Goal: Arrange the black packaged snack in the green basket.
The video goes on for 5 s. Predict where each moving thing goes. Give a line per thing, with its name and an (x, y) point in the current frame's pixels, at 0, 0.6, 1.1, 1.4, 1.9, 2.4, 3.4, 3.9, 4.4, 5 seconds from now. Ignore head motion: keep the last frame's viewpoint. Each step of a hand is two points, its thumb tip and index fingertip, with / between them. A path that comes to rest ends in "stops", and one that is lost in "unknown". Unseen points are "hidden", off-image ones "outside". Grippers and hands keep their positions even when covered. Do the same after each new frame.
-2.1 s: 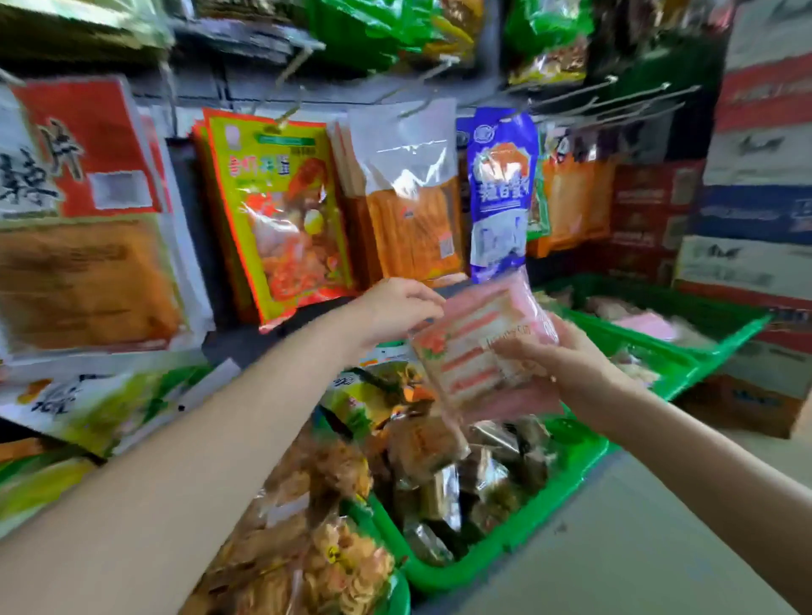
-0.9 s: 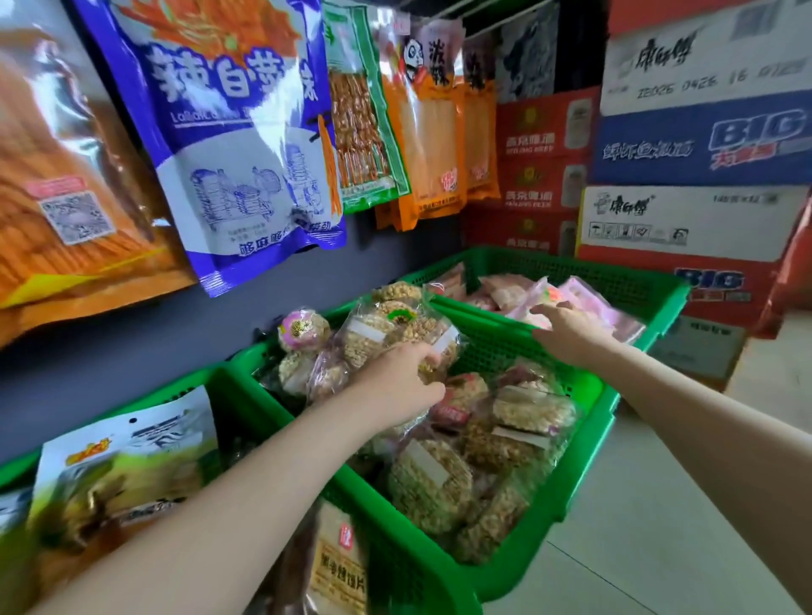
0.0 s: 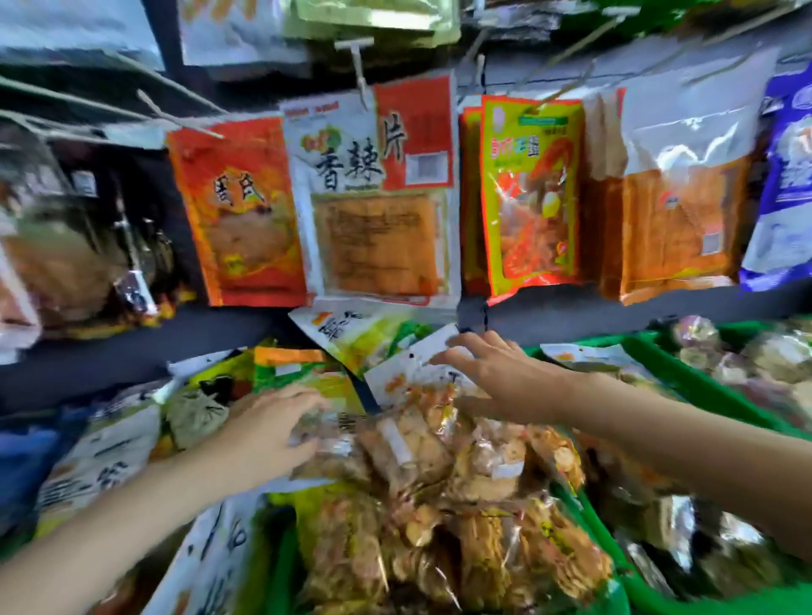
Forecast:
bunch of clear-wrapped dark brown snacks: hidden hidden outside outside outside outside (319, 326) (658, 396) (709, 418) (694, 424)
clear-wrapped dark brown snack: hidden hidden hidden hidden outside outside (302, 391) (531, 449) (668, 464) (673, 504)
left hand: (334, 421)/(348, 386) outside/(13, 519) outside outside outside outside (292, 367)/(287, 355) (534, 449)/(524, 418) (658, 468)/(677, 433) (648, 491)/(662, 482)
right hand: (446, 397)/(424, 352) (154, 510)/(156, 498) outside outside (2, 614)/outside (22, 581)/outside (280, 393)/(322, 272) (641, 437)/(634, 365) (757, 410)/(742, 395) (665, 536)/(642, 444)

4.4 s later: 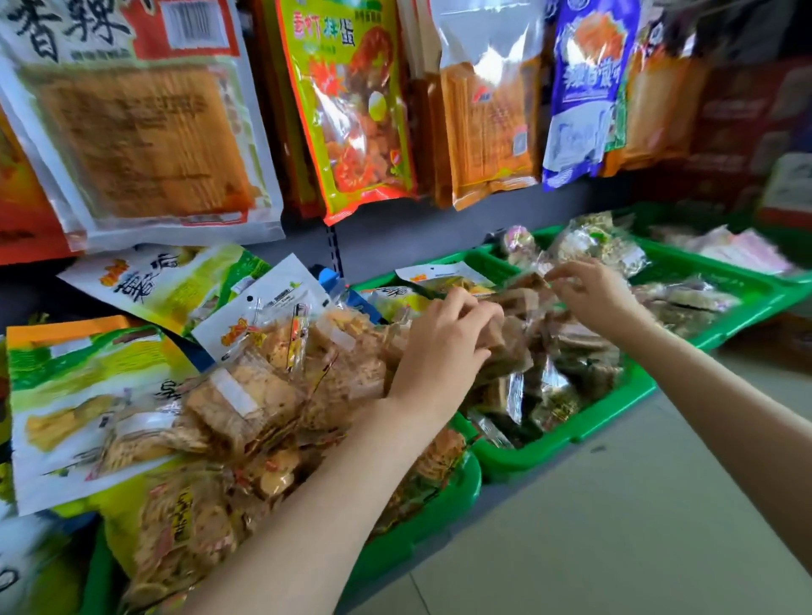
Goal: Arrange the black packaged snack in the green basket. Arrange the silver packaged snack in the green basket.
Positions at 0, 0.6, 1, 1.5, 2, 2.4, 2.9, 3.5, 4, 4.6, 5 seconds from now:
clear-wrapped dark brown snack: (499, 342) (506, 376) (520, 403) (520, 403) (520, 403) (520, 403) (520, 403) (520, 403) (520, 403) (520, 403) hidden
handful of dark brown snack packets: outside outside outside outside outside outside hidden outside (531, 307) (536, 315) (501, 316)
left hand: (490, 346)/(502, 312) (486, 370)/(495, 358) (478, 389)/(496, 351) outside outside outside outside (23, 311)/outside (483, 319)/(451, 304) (515, 326)/(512, 290) (258, 331)/(267, 298)
right hand: (557, 284)/(547, 275) (502, 403)/(479, 332) (544, 338)/(527, 340) outside outside outside outside (17, 345)/(79, 195) (545, 302)/(570, 256) (537, 267)/(538, 251) (284, 266)/(289, 250)

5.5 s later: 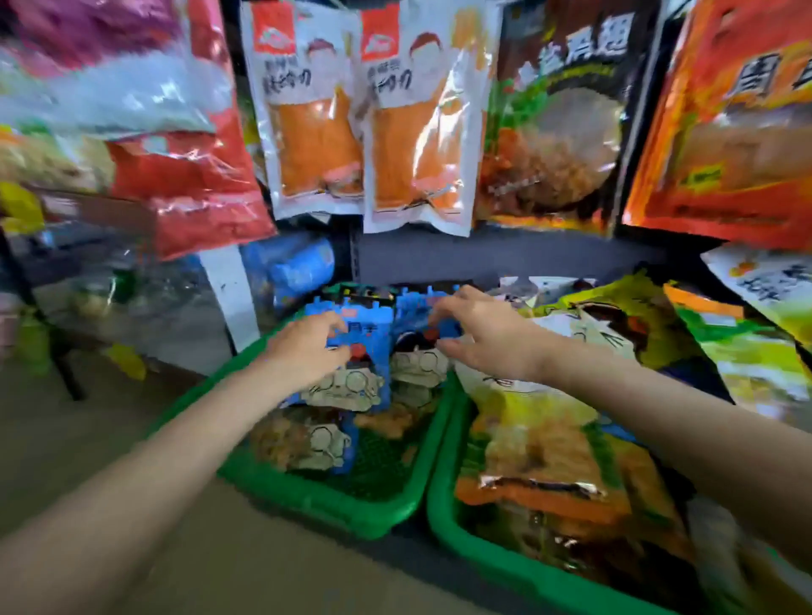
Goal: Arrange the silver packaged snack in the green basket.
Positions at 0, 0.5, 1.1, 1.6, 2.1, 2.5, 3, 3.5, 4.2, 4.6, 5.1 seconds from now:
clear packets of golden crackers: (280, 440) (274, 437) (357, 417) (376, 380) (809, 273) outside outside outside outside hidden hidden
blue cartoon-face snack bag: (349, 358) (349, 358) (349, 358) (349, 358) (349, 358) (349, 358) (349, 358) (349, 358) (349, 358) (349, 358) (363, 410)
blue cartoon-face snack bag: (324, 437) (324, 437) (324, 437) (324, 437) (324, 437) (324, 437) (324, 437) (324, 437) (324, 437) (324, 437) (283, 429)
left hand: (348, 348)/(345, 330) (250, 395)/(259, 378) (310, 397)/(317, 386) (371, 408)/(357, 355) (768, 309)/(687, 274) outside outside outside (718, 342)/(713, 336) (360, 376)/(361, 365) (315, 407)/(315, 343)
right hand: (432, 337)/(426, 316) (279, 446)/(287, 419) (348, 412)/(381, 400) (373, 374)/(394, 361) (806, 275)/outside outside outside outside outside (477, 379)/(467, 367) (337, 382)/(341, 325)

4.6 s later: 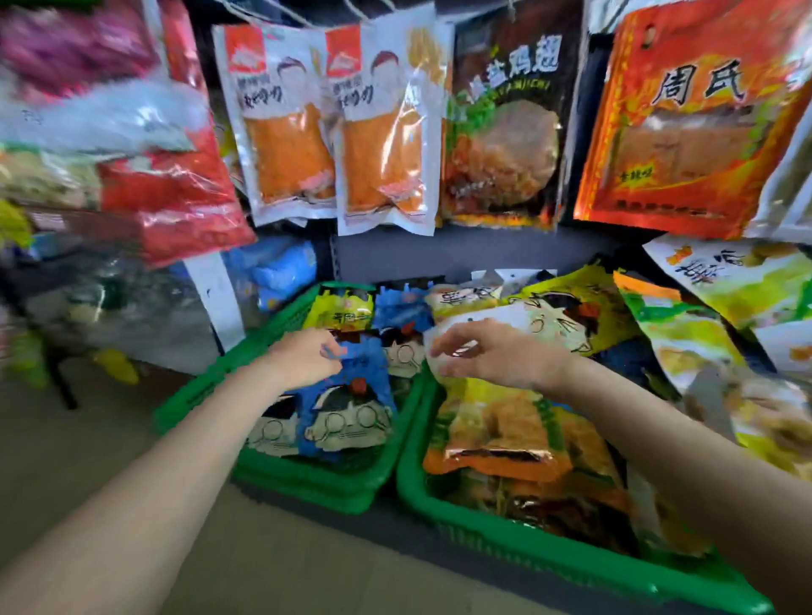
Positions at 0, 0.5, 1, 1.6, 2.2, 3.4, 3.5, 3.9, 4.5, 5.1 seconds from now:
blue cartoon-face snack bag: (348, 399) (342, 399) (367, 367) (374, 373) (329, 363) stops
blue cartoon-face snack bag: (277, 418) (266, 420) (291, 423) (316, 422) (249, 317) (286, 412) stops
blue cartoon-face snack bag: (402, 327) (402, 327) (402, 327) (402, 327) (402, 327) (402, 327) (402, 327) (402, 327) (402, 327) (386, 323)
yellow cartoon-face snack bag: (340, 311) (340, 311) (340, 311) (340, 311) (340, 311) (312, 338) (315, 338) (346, 295) (302, 314) (312, 315)
small clear packet of golden crackers: hidden hidden hidden hidden hidden hidden hidden (311, 375) (261, 348) (305, 345)
left hand: (336, 367)/(338, 358) (299, 400)/(298, 341) (307, 411)/(302, 372) (279, 394)/(262, 369) (231, 280)/(229, 251) (260, 362)/(279, 352) (265, 370)/(281, 360) (288, 375)/(290, 357) (249, 336)/(256, 331) (297, 333)/(300, 330)
right hand: (436, 364)/(429, 354) (320, 376)/(322, 323) (368, 316)/(376, 301) (383, 392)/(357, 360) (316, 333)/(324, 307) (299, 379)/(292, 347) (294, 398)/(290, 349) (347, 334)/(357, 324) (320, 354)/(313, 331) (356, 344)/(380, 344)

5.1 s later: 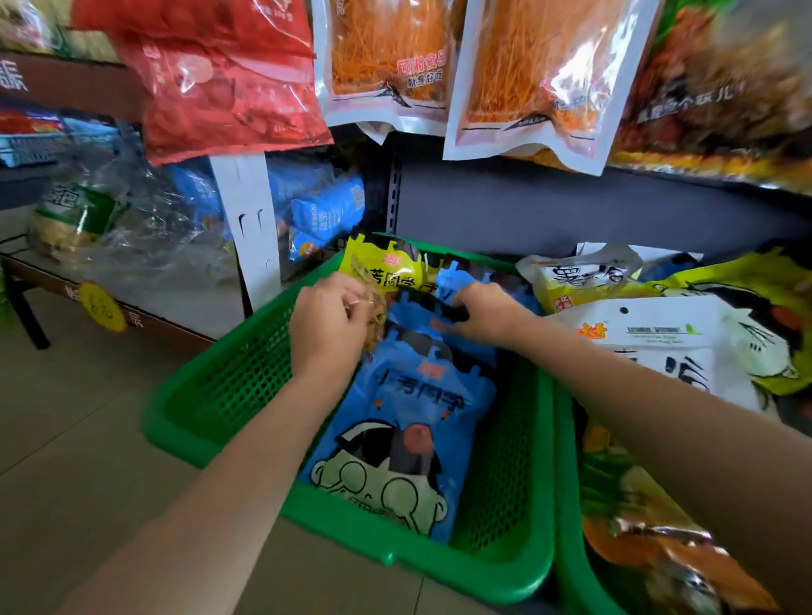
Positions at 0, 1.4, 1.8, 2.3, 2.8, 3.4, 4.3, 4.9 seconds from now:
blue cartoon-face snack bag: (480, 298) (479, 315) (502, 254) (382, 415) (370, 430) (358, 398) stops
small clear packet of golden crackers: (368, 314) (359, 306) (367, 306) (291, 309) (314, 324) (314, 304) outside outside
left hand: (359, 297)/(364, 292) (353, 294)/(364, 293) (354, 285)/(366, 286) (275, 283)/(288, 282) (299, 303)/(313, 300) (299, 281)/(307, 279) outside outside
right hand: (432, 321)/(466, 326) (502, 242)/(489, 230) (530, 168)/(499, 152) (404, 324)/(408, 318) (386, 366)/(408, 348) (387, 319)/(410, 287) unknown

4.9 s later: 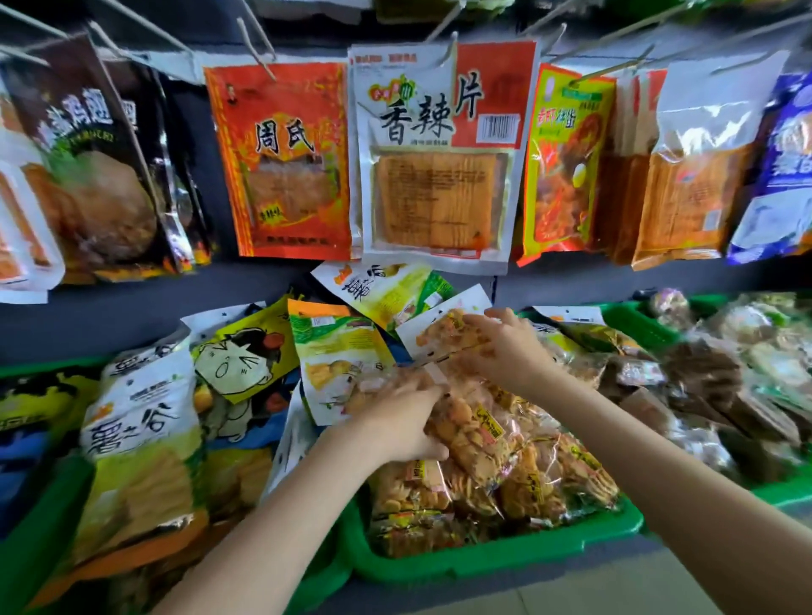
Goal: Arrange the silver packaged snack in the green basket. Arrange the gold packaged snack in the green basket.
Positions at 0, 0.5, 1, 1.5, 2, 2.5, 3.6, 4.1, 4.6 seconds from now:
small clear packet of golden crackers: (454, 336) (425, 334) (425, 334) (425, 334) (425, 334) (425, 334) hidden hidden hidden
white and green chip bag: (294, 437) (245, 497) (82, 409) (183, 364) (143, 395) stops
blue cartoon-face snack bag: (254, 416) (254, 416) (254, 416) (254, 416) (236, 435) (195, 379) outside stops
left hand: (452, 449)/(453, 375) (260, 447)/(264, 397) (92, 334)/(110, 266) (165, 551)/(166, 408) (171, 507)/(165, 398) (158, 480)/(141, 385) outside (0, 502)/outside (201, 459)/(192, 392)
right hand: (456, 351)/(459, 309) (287, 451)/(282, 383) (145, 427)/(165, 368) (212, 353)/(219, 367) (317, 460)/(296, 439) (261, 321)/(245, 323) outside (71, 402)/(31, 417) (280, 417)/(263, 367)

